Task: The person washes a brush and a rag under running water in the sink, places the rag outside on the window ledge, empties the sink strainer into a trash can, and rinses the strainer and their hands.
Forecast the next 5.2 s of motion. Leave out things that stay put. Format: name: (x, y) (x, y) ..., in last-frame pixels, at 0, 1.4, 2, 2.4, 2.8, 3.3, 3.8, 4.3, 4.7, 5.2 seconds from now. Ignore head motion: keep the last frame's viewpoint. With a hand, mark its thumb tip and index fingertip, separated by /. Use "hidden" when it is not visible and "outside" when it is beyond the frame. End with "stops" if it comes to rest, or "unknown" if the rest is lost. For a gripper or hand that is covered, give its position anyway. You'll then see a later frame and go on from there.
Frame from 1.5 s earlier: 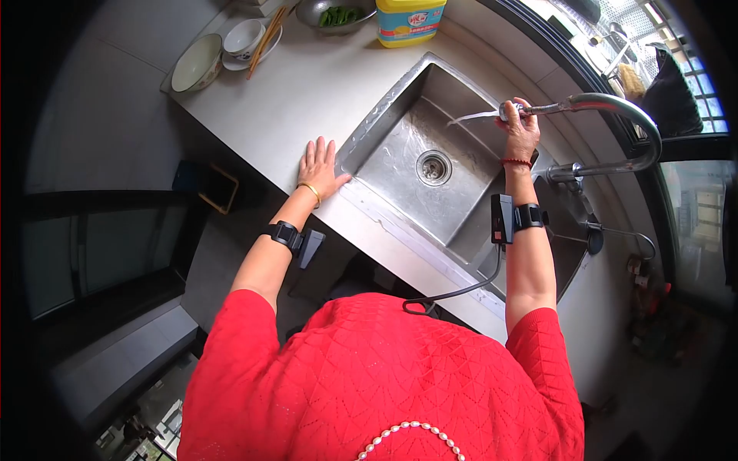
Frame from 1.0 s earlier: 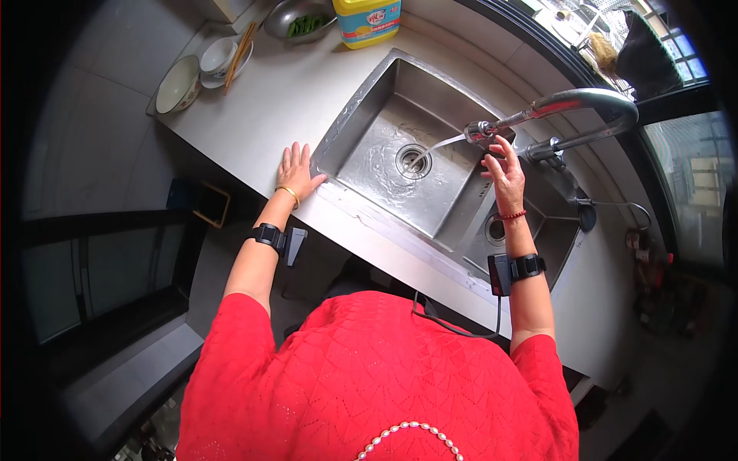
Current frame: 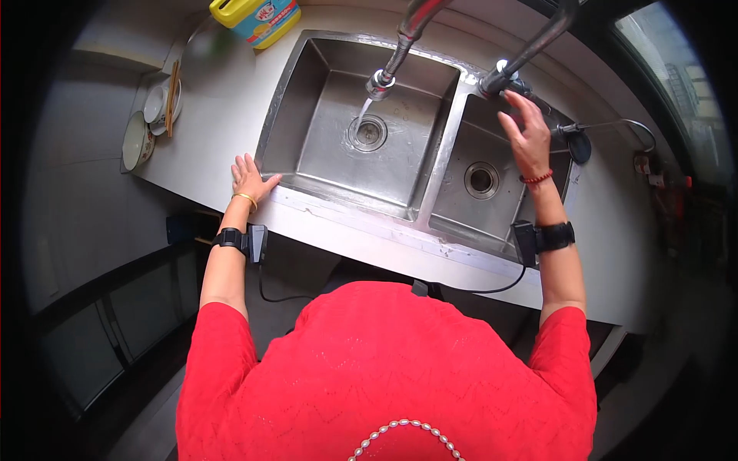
chrome gooseneck faucet with flexible spray head: (420, 14) (563, 146) (588, 157) (597, 162) (635, 155) (645, 149) (648, 143) (646, 142) (642, 143) (635, 149)
right hand: (504, 115)/(509, 94) (491, 174)/(499, 162) (513, 179)/(518, 165) (519, 182)/(528, 168) (545, 174)/(553, 159) (583, 164)/(592, 156) (586, 174)/(597, 173) (578, 178)/(592, 177) (569, 187)/(583, 183) (553, 185)/(570, 180)

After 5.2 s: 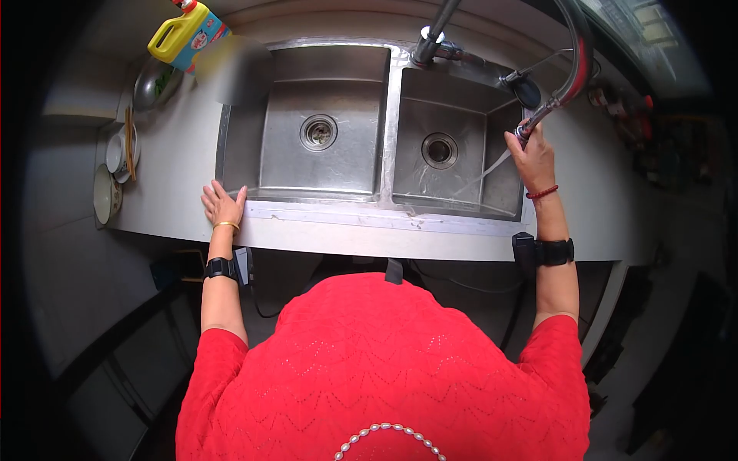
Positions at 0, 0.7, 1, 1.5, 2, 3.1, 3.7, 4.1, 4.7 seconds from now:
chrome gooseneck faucet with flexible spray head: (578, 78) (527, 103) (518, 96) (579, 95) (582, 84) (584, 64) (584, 64) (584, 64) (344, 25)
fine mesh sink strainer cup: (439, 150) (439, 150) (439, 150) (439, 150) (439, 150) (439, 148) (367, 142) (333, 138) (324, 136)
right hand: (509, 134)/(524, 126) (448, 156)/(458, 133) (438, 121)/(450, 94) (509, 113)/(521, 94) (504, 119)/(518, 99) (442, 161)/(443, 158) (386, 162)/(383, 154) (514, 141)/(529, 125) (335, 113)/(343, 96)

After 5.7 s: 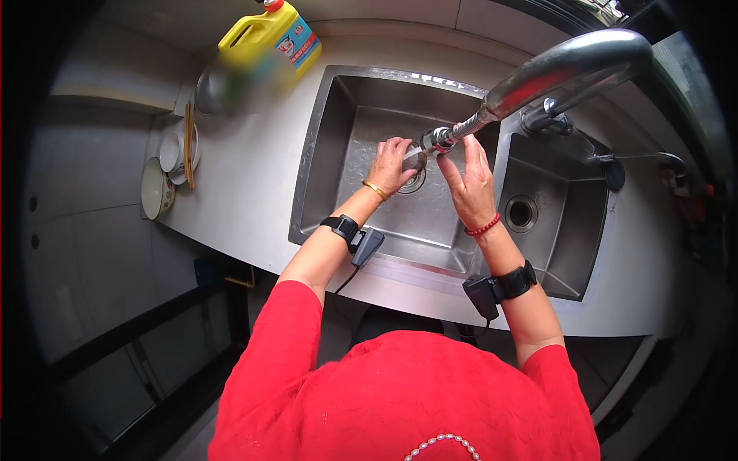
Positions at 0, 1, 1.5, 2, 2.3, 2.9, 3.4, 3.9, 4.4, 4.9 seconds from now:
chrome gooseneck faucet with flexible spray head: (530, 83) (522, 65) stops
fine mesh sink strainer cup: (414, 158) (402, 157) (405, 167) (397, 156) (395, 160) (508, 189) (523, 211) (521, 213) (522, 211) (522, 205)
left hand: (414, 172)/(406, 140) (404, 173)/(393, 149) (405, 180)/(398, 155) (388, 153)/(393, 154) (377, 154)/(400, 161) (496, 200)/(505, 200) (337, 219)/(337, 220) (358, 171)/(349, 159) (375, 182)/(365, 167) (389, 202)/(391, 199)
right hand: (438, 160)/(461, 128) (459, 186)/(466, 164) (460, 184)/(467, 165) (462, 184)/(468, 165) (461, 185)/(465, 169) (507, 211)/(511, 208) (531, 222)/(531, 222) (526, 223)/(526, 224) (522, 222)/(522, 222) (514, 216)/(514, 217)

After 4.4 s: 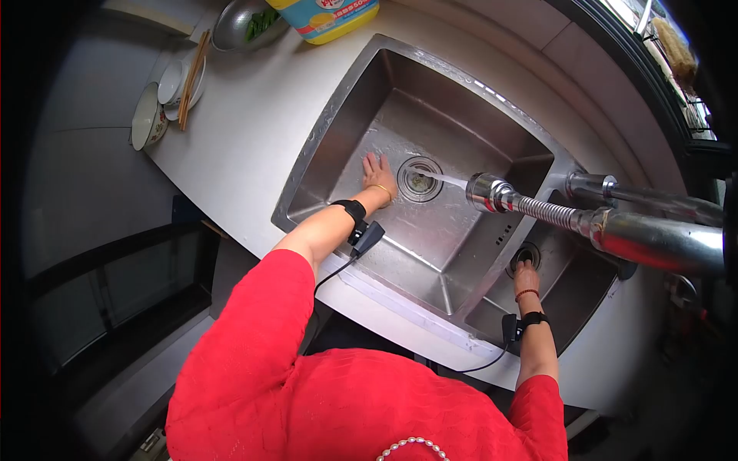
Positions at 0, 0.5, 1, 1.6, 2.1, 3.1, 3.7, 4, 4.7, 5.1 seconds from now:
perforated steel sink strainer basket: (420, 180) (420, 180) (420, 180) (420, 180) (420, 180) (413, 192) (323, 224) (275, 231) (174, 232) (202, 223)
left hand: (386, 176)/(381, 155) (394, 202)/(398, 198) (412, 170)/(413, 166) (415, 189)/(417, 184) (403, 206)/(409, 201) (399, 206)/(398, 204) (314, 240)/(312, 242) (278, 244)/(277, 246) (176, 239)/(179, 238) (201, 230)/(204, 227)
right hand: (520, 268)/(520, 267) (515, 259)/(514, 259) (501, 207)/(527, 185) (491, 211)/(513, 187) (488, 209)/(510, 190) (498, 210)/(515, 193) (498, 214)/(509, 200) (449, 224)/(449, 205) (199, 200)/(182, 180) (195, 200)/(181, 180)

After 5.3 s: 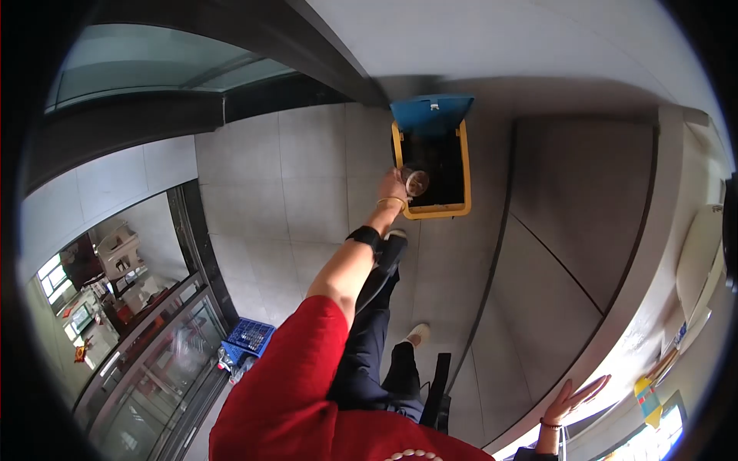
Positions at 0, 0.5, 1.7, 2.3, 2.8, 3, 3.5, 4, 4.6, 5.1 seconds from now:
perforated steel sink strainer basket: (415, 182) (420, 176) (427, 188) (545, 371) outside outside outside outside stops
small dark food scrap: hidden hidden hidden (551, 367) outside outside outside outside hidden hidden
left hand: (402, 170)/(403, 173) (404, 168)/(408, 174) (409, 176)/(415, 181) (505, 373)/(520, 376) outside outside outside outside outside outside/(547, 460)

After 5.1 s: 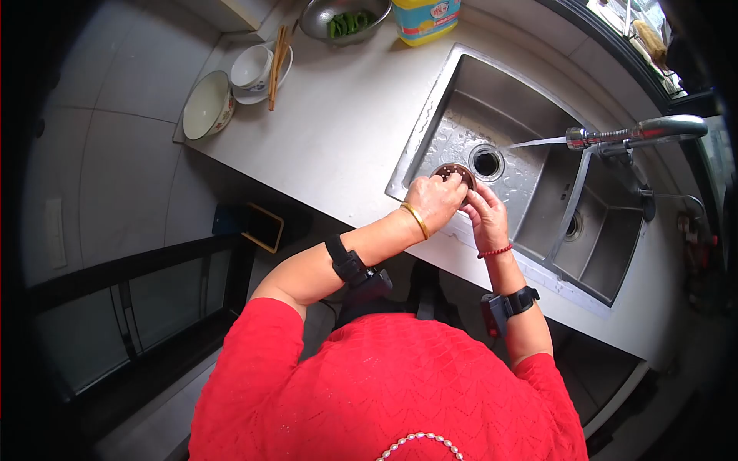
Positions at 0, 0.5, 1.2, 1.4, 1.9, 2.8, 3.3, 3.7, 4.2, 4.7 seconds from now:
perforated steel sink strainer basket: (454, 182) (450, 186) (453, 186) (452, 185) (450, 179) (488, 164) (486, 162) (484, 164) hidden hidden
small dark food scrap: hidden hidden (457, 191) hidden hidden (350, 159) (296, 194) (259, 218) (230, 239) hidden
left hand: (454, 196)/(458, 188) (457, 192)/(452, 190) (434, 175)/(432, 173) (453, 191)/(451, 188) (455, 187)/(452, 184) (346, 157)/(347, 157) (292, 193)/(293, 192) (253, 218)/(255, 216) (227, 239)/(228, 238) (248, 230)/(249, 232)
right hand: (471, 192)/(467, 179) (467, 194)/(464, 185) (470, 192)/(467, 185) (467, 192)/(463, 185) (462, 188)/(460, 183) (494, 168)/(495, 171) (499, 175)/(499, 162) (496, 186)/(498, 160) (302, 197)/(298, 167) (299, 198)/(287, 169)

